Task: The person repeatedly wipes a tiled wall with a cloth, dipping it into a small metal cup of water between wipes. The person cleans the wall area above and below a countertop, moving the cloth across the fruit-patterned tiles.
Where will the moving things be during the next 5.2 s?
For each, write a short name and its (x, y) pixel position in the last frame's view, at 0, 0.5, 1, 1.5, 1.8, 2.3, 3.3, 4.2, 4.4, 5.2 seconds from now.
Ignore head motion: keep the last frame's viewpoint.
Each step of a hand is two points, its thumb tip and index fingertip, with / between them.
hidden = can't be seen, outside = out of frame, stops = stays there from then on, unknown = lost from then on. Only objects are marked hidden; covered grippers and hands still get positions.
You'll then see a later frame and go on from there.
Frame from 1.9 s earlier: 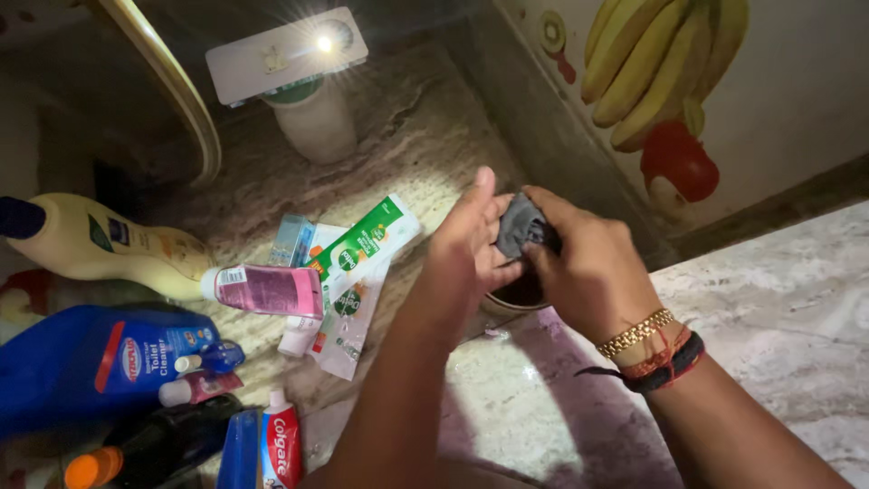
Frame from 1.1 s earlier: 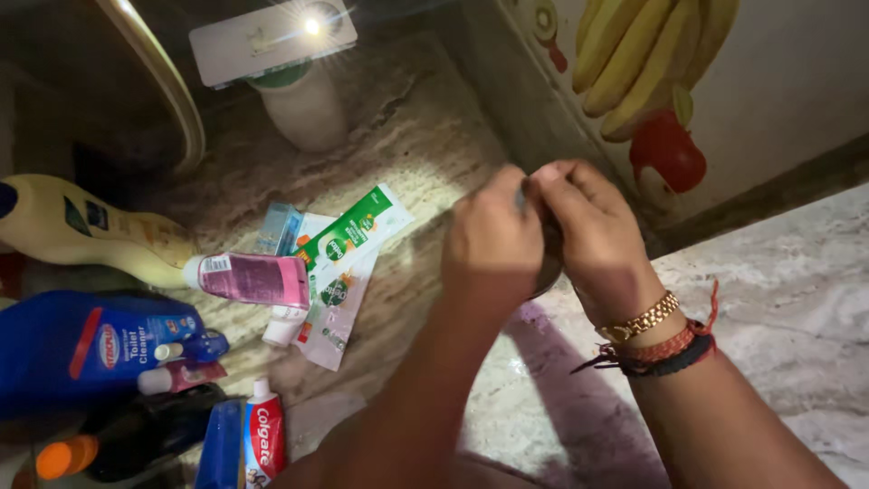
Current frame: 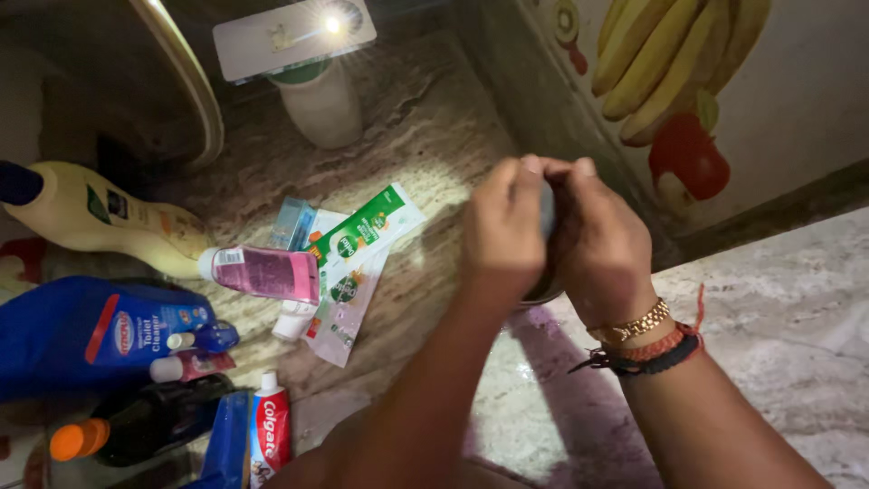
grey cloth: (546, 211) (519, 198) (547, 164) outside (570, 143) (597, 132) (527, 166) hidden hidden (516, 210)
left hand: (531, 164)/(545, 176) (517, 196)/(508, 162) (471, 214)/(482, 167) (517, 165)/(511, 144) (516, 129)/(502, 143) (605, 140)/(611, 161) (507, 163)/(515, 135) (505, 219)/(503, 220) (500, 235)/(493, 245) (490, 227)/(483, 195)
right hand: (583, 162)/(526, 162) (552, 203)/(557, 197) (623, 134)/(602, 141) outside (629, 176)/(619, 121) (520, 253)/(550, 161) (539, 209)/(526, 157) (527, 250)/(529, 219) (537, 239)/(539, 205) (524, 238)/(507, 172)

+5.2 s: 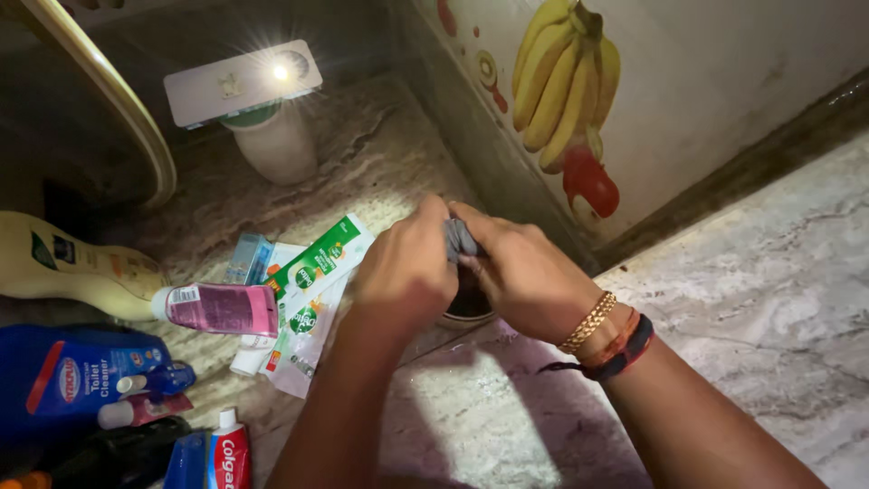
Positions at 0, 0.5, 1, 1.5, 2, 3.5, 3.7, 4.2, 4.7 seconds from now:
grey cloth: (459, 239) (448, 229) (460, 218) (552, 19) outside hidden hidden hidden hidden
white and yellow cup: (466, 292) (466, 292) (466, 292) (448, 275) (321, 304) (375, 260) stops
left hand: (438, 255)/(431, 227) (430, 226)/(417, 171) (434, 223)/(435, 176) (405, 249)/(407, 245) (380, 212)/(355, 186) (493, 200)/(505, 216) (477, 197)/(478, 215) (464, 197)/(467, 202) (475, 192)/(477, 194)
right hand: (466, 264)/(445, 207) (456, 263)/(453, 182) (476, 249)/(463, 179) (651, 76)/outside unknown

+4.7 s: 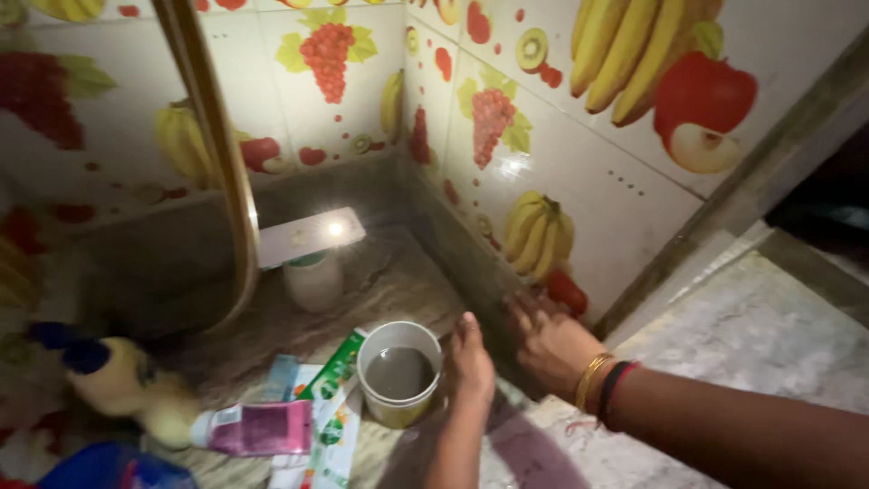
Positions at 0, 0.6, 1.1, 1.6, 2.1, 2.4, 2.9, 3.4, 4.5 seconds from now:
left hand: (470, 318)/(468, 320) (453, 327)/(456, 328) (453, 332)/(461, 332) (448, 337)/(454, 334) (443, 344)/(449, 344) (454, 344)/(458, 339) (450, 342)/(454, 341) (454, 341)/(460, 334) (443, 348)/(465, 358)
right hand: (533, 360)/(531, 336) (473, 293)/(470, 270) (535, 398)/(527, 374) (470, 311)/(462, 278) (497, 396)/(482, 364) (537, 414)/(511, 380) (479, 316)/(468, 282) (536, 402)/(525, 374) (444, 300)/(431, 268)

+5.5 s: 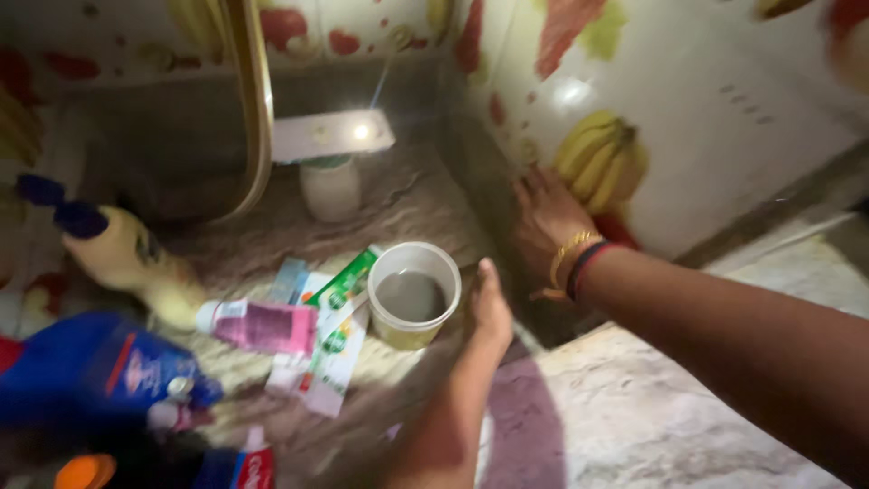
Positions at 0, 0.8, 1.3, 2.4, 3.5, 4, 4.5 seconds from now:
grey cloth: hidden hidden hidden (512, 266) (519, 260) (522, 246) (535, 250)
left hand: (483, 260)/(486, 261) (486, 256)/(485, 258) (493, 264)/(493, 269) (507, 272)/(504, 243) (516, 270)/(517, 245) (514, 252)/(515, 227) (527, 257)/(524, 231)
right hand: (529, 245)/(536, 219) (564, 339)/(571, 331) (574, 283)/(587, 289) (520, 287)/(517, 239) (540, 301)/(535, 256) (537, 293)/(530, 253) (548, 268)/(567, 257)

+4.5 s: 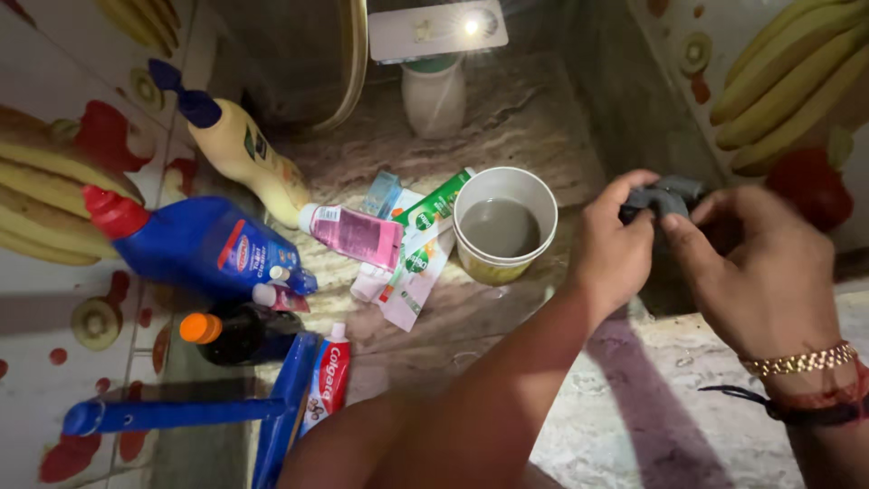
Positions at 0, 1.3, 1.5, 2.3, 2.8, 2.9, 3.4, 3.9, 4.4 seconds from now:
grey cloth: (661, 201) (660, 180) (646, 178) (651, 166) (488, 218) (478, 228) hidden hidden hidden
white and yellow cup: (504, 224) (504, 224) (504, 224) (504, 224) (504, 224) (481, 215) (615, 226) (525, 209) (494, 184)
left hand: (647, 208)/(651, 176) (657, 172)/(658, 155) (657, 172)/(629, 148) (669, 181)/(644, 136) (460, 218)/(453, 197) (438, 224)/(428, 198) (456, 204)/(448, 201) (484, 187)/(481, 191) (455, 176)/(454, 175)
right hand: (675, 225)/(707, 216) (670, 222)/(683, 161) (651, 219)/(670, 156) (640, 204)/(645, 171) (500, 230)/(505, 209) (479, 233)/(491, 226) (419, 214)/(430, 207) (460, 223)/(462, 212) (486, 217)/(491, 210)

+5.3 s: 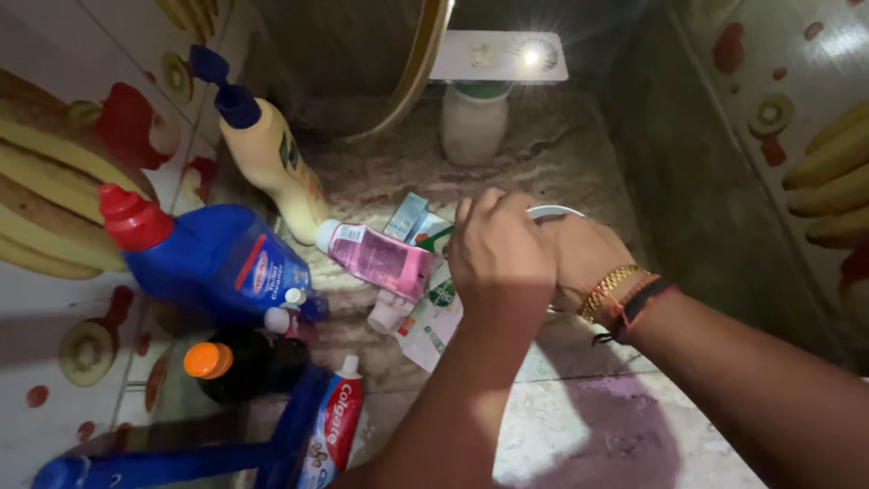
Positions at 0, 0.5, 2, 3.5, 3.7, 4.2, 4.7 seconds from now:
grey cloth: hidden (586, 203) hidden hidden (568, 224) (614, 202) hidden
white and yellow cup: (554, 242) (606, 271) stops
left hand: (533, 219)/(531, 209) (592, 198)/(576, 179) (537, 172)/(544, 213) (562, 180)/(562, 208) (558, 178)/(559, 197) (579, 166)/(577, 182) (661, 185)/(651, 189)
right hand: (529, 266)/(539, 255) (608, 204)/(598, 183) (526, 240)/(535, 241) (546, 223)/(554, 212) (550, 224)/(573, 214) (613, 210)/(622, 167) (723, 155)/(740, 104)

